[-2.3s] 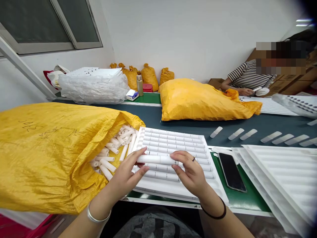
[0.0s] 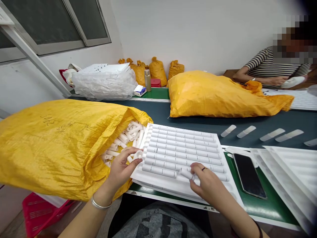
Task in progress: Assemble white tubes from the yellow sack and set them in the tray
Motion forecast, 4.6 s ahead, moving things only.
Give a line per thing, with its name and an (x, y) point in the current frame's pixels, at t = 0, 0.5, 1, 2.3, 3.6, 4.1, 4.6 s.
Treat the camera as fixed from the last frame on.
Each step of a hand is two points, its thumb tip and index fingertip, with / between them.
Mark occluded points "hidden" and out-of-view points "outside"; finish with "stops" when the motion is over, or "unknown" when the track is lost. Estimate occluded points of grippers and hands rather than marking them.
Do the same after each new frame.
white plastic tube: (139, 155) (152, 164) (153, 166) (238, 131) stops
white printed tube cap: (187, 174) (175, 168) (171, 167) (230, 135) (230, 135) (230, 135) hidden
white plastic tube: hidden hidden hidden (128, 155) (154, 167) (174, 144) (186, 141)
white printed tube cap: (169, 173) (169, 173) (169, 173) (169, 173) (172, 165) (183, 143) (192, 141)
left hand: (140, 159)/(139, 150) (149, 164)/(148, 156) (149, 172)/(152, 161) (125, 155)/(129, 153) (151, 173)/(152, 162) (141, 164)/(140, 148) (119, 156)/(121, 154)
right hand: (194, 177)/(190, 173) (184, 170)/(176, 163) (180, 167)/(174, 157) (214, 140)/(215, 142) (177, 167)/(173, 158) (186, 145)/(184, 140) unknown

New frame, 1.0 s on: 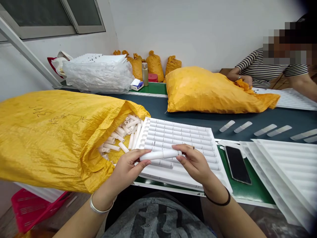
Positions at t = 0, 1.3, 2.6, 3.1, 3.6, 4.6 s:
white plastic tube: (153, 155) (233, 120) stops
white printed tube cap: (171, 153) (225, 126) (225, 126) (225, 126) hidden hidden
white plastic tube: hidden (126, 147) (154, 156) (172, 137) (183, 133) (227, 119)
white printed tube cap: (166, 164) (166, 164) (170, 155) (180, 136) (190, 133) (223, 122)
white printed tube cap: (154, 162) (154, 162) (154, 162) (154, 162) (154, 162) (162, 145)
left hand: (149, 161)/(152, 151) (123, 148)/(127, 146) (150, 162)/(151, 152) (140, 156)/(138, 140) (116, 150)/(119, 147) (141, 147)/(138, 142)
right hand: (178, 156)/(173, 147) (209, 133)/(210, 136) (176, 156)/(172, 148) (183, 138)/(181, 133) unknown

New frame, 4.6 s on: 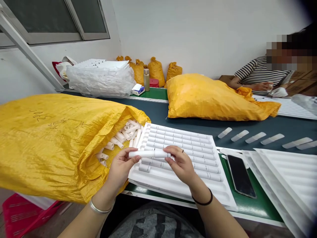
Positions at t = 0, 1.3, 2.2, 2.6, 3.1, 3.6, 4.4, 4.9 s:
white plastic tube: (142, 154) (161, 161) (230, 130) stops
white printed tube cap: (162, 153) (169, 165) (221, 133) (221, 133) (221, 133) hidden hidden hidden
white plastic tube: hidden hidden hidden (134, 140) (150, 154) (178, 161) (192, 160) (177, 149)
white printed tube cap: hidden hidden (214, 178) (214, 178) (214, 176) (185, 161) (190, 165) (185, 150)
left hand: (141, 156)/(137, 150) (152, 171)/(159, 162) unknown
right hand: (166, 159)/(162, 151) (170, 170)/(165, 162) (233, 158)/(247, 162) (230, 167)/(259, 169) (220, 180)/(216, 175) (188, 167)/(182, 157) (188, 173)/(183, 162) (184, 148)/(184, 145)

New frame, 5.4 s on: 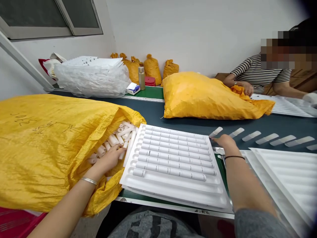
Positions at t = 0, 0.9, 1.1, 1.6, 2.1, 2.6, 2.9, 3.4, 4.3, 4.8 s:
white plastic tube: hidden (127, 176) (131, 190) (139, 196) (215, 132) (222, 135) (222, 135) (222, 135) (222, 135) hidden
white printed tube cap: (139, 173) (148, 167) (150, 173) (161, 181) (212, 135) (219, 138) (219, 138) (219, 138) (219, 138) hidden
white plastic tube: hidden hidden hidden hidden hidden (124, 146) (133, 156) (149, 177) (160, 172) (218, 131)
white printed tube cap: (199, 177) (199, 177) (199, 177) (199, 177) (199, 177) (198, 176) (198, 172) (167, 171) (175, 170) (215, 133)
left hand: (118, 154)/(126, 151) (129, 169)/(135, 157) (137, 175)/(143, 162) (147, 179)/(150, 170) (123, 148)/(123, 143) (124, 147)/(124, 142) (127, 153)/(128, 149) (149, 170)/(152, 159) (156, 173)/(160, 164) (126, 154)/(125, 150)
right hand: (213, 134)/(218, 139) (153, 169)/(150, 160) (155, 175)/(150, 166) (164, 179)/(159, 169) (211, 131)/(215, 134) (202, 179)/(198, 176) (198, 175)/(196, 169) (167, 172)/(165, 162) (171, 173)/(167, 163) (212, 134)/(216, 133)

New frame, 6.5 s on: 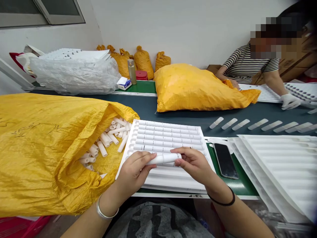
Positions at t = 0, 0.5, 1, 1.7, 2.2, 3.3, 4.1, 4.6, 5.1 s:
white plastic tube: (156, 159) (198, 118) (218, 122) (218, 122) (218, 122) (218, 122) (218, 122) hidden hidden
white printed tube cap: (172, 157) (200, 120) (214, 125) (214, 125) (214, 125) (214, 125) (214, 125) hidden hidden
white plastic tube: hidden hidden hidden hidden hidden (143, 162) (156, 153) (174, 124) (210, 118)
white printed tube cap: (180, 165) (180, 165) (180, 165) (179, 166) (179, 167) (172, 162) (168, 147) (179, 126) (207, 121)
left hand: (152, 165)/(158, 154) (128, 143)/(122, 134) (123, 147)/(122, 145) (125, 151)/(124, 149) (120, 144)/(121, 139) (146, 164)/(140, 156) (143, 160)/(143, 150) (106, 150)/(108, 143) (97, 154)/(104, 148)
right hand: (175, 159)/(172, 152) (191, 125)/(191, 122) unknown

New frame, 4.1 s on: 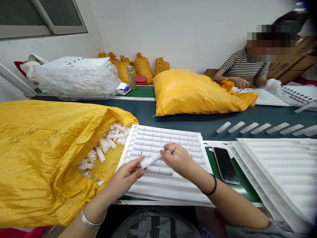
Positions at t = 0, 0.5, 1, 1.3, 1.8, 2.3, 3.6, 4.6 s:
white plastic tube: (150, 161) (169, 130) (207, 123) (210, 126) stops
white printed tube cap: (162, 154) (176, 131) (204, 126) (207, 129) stops
white plastic tube: hidden hidden (100, 157) (106, 151) (139, 155) (149, 161) (150, 168) (207, 126)
white printed tube cap: hidden (199, 161) (199, 161) (199, 161) (194, 161) (169, 159) (165, 165) (204, 130)
left hand: (140, 167)/(141, 156) (104, 156)/(106, 149) (95, 160)/(102, 153) (107, 154)/(106, 150) (137, 156)/(132, 145) (148, 167)/(148, 158) (156, 172)/(159, 164) (114, 144)/(116, 141)
right hand: (166, 153)/(163, 151) (173, 137)/(171, 135) (203, 127)/(206, 128) (202, 147)/(201, 148) (196, 167)/(194, 162) (176, 165)/(169, 157) (172, 170)/(165, 162) (203, 143)/(203, 145)

